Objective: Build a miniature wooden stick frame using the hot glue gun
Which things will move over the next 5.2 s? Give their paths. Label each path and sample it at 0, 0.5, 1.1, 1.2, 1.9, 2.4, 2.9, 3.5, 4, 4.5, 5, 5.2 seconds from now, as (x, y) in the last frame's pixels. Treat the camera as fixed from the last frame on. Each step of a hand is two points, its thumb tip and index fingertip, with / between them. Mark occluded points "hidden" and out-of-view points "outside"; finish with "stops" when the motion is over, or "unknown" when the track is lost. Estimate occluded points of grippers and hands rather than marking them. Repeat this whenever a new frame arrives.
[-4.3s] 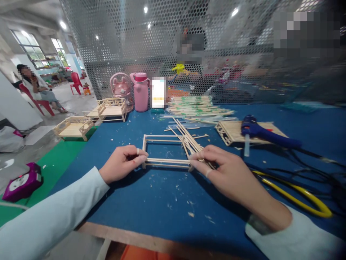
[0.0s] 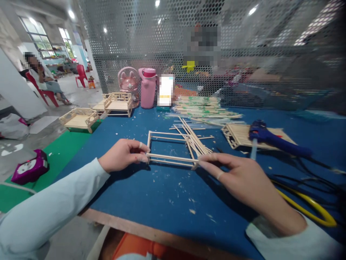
thin wooden stick: (171, 157) (174, 158) (174, 159) (174, 159) (199, 146) (206, 158) (216, 193) (211, 187) (210, 187) (217, 187) (214, 180) (213, 177)
scissors with red and yellow handles: (285, 197) (285, 197) (285, 197) (285, 197) (285, 197) (254, 190) (256, 183) (254, 178) (270, 174) (300, 166) (267, 158) (268, 165)
left hand: (148, 159)/(150, 154) (150, 156)/(149, 159) (151, 156)/(149, 160) (151, 156)/(149, 160) (198, 164)/(200, 152) (210, 158)/(210, 162) (215, 197)/(214, 201) (210, 191)/(209, 194) (208, 189)/(207, 194) (214, 189)/(213, 198) (218, 179)/(214, 189) (219, 178)/(207, 189)
right hand: (201, 161)/(197, 163) (201, 166)/(197, 160) (202, 164)/(199, 166) (202, 162)/(200, 165) (212, 152)/(208, 159) (239, 165)/(244, 174) (256, 191)/(251, 191) (276, 203)/(261, 181) unknown

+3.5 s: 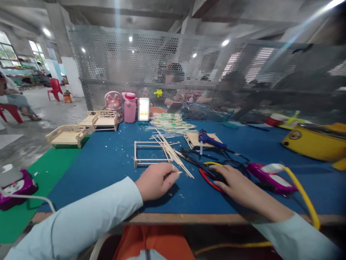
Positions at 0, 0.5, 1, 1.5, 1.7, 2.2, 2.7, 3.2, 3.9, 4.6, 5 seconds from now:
thin wooden stick: (178, 173) (178, 173) (180, 171) (178, 166) (178, 165) (175, 160) (175, 160) (173, 163) (173, 165) (173, 166) (176, 177)
scissors with red and yellow handles: (204, 168) (208, 161) (213, 153) (196, 149) (196, 152) (219, 173) (198, 185) (197, 186) (200, 188) (215, 182) (212, 173)
left hand: (178, 174)/(178, 178) (177, 174)/(177, 179) (179, 172)/(179, 178) (179, 164)/(178, 171) (179, 163)/(175, 172) (176, 159)/(175, 169) (176, 160)/(175, 169) (177, 165)/(174, 177) (179, 171)/(177, 184) (168, 168)/(180, 168) (173, 179)/(179, 170)

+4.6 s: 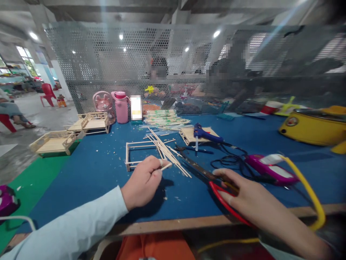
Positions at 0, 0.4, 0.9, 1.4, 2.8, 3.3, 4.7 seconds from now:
thin wooden stick: (165, 167) (170, 178) (160, 158) (145, 160) stops
scissors with red and yellow handles: (211, 180) (208, 169) stops
left hand: (159, 169)/(172, 168) (166, 180)/(173, 170) (155, 156)/(157, 145) (122, 153)/(127, 155) (131, 161)/(132, 164) stops
right hand: (216, 184)/(210, 175) (219, 173)/(210, 168) (166, 158)/(162, 161) (163, 156)/(161, 160) (166, 155)/(164, 160) (166, 159)/(164, 162) (163, 159)/(161, 161)

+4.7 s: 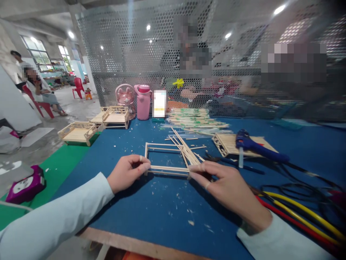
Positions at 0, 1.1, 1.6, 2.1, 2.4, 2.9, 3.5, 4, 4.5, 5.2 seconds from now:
thin wooden stick: (169, 168) (181, 170) (182, 170) (182, 171) (181, 171) (181, 170) (182, 169) (167, 168) (170, 169) (167, 168)
left hand: (150, 164)/(150, 168) (177, 174)/(175, 172) (174, 173)/(174, 172) (174, 173)/(175, 172) (174, 173)/(174, 173) (175, 174)/(175, 172) (174, 171)/(175, 170) (151, 173)/(151, 164) (150, 169)/(150, 168) (145, 158)/(148, 163)
right hand: (192, 171)/(188, 173) (193, 172)/(189, 175) (195, 174)/(194, 177) (206, 169)/(200, 167) (229, 151)/(222, 141) (233, 147)/(223, 143) (192, 173)/(186, 169) (191, 172)/(186, 167) (194, 173)/(190, 174) (192, 172)/(190, 174)

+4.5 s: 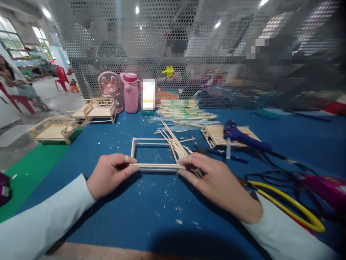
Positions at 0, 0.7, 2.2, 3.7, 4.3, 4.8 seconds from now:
thin wooden stick: (157, 165) (154, 165) (162, 166) (170, 164) (122, 122) (126, 140)
blue hot glue gun: (239, 136) (239, 136) (239, 136) (276, 123) (245, 173) (236, 168)
left hand: (136, 166)/(137, 165) (130, 155)/(134, 160) (151, 168)/(156, 163) (160, 169)/(163, 168) (127, 133)/(127, 125) (133, 145)/(132, 142)
right hand: (182, 167)/(178, 168) (180, 167)/(178, 169) (181, 168)/(178, 170) (263, 131)/(259, 129) (238, 185)/(252, 205) (232, 180)/(246, 198)

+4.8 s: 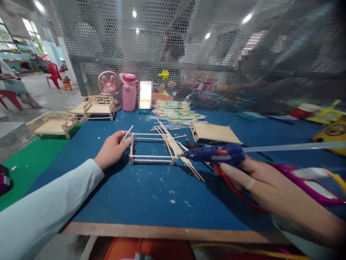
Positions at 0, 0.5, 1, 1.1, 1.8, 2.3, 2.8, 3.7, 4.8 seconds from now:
thin wooden stick: (126, 134) (127, 136) (128, 136) (128, 136) (117, 123) (122, 124) (123, 125) (156, 144) (166, 155)
blue hot glue gun: (219, 155) (216, 153) (219, 152) (220, 152) (170, 146) (155, 147) (157, 147) hidden (220, 127)
left hand: (133, 138)/(132, 136) (135, 142)/(134, 138) (135, 141)/(134, 139) (134, 142)/(133, 139) (117, 129)/(121, 128) (120, 130)/(125, 128) (120, 131)/(126, 128) (150, 144)/(153, 146) (158, 157)/(163, 157)
right hand: (216, 163)/(226, 179) (215, 162)/(228, 178) (215, 159)/(230, 176) (214, 159)/(234, 178) (170, 154)/(184, 173) (157, 153)/(167, 166) (157, 155)/(173, 172) unknown

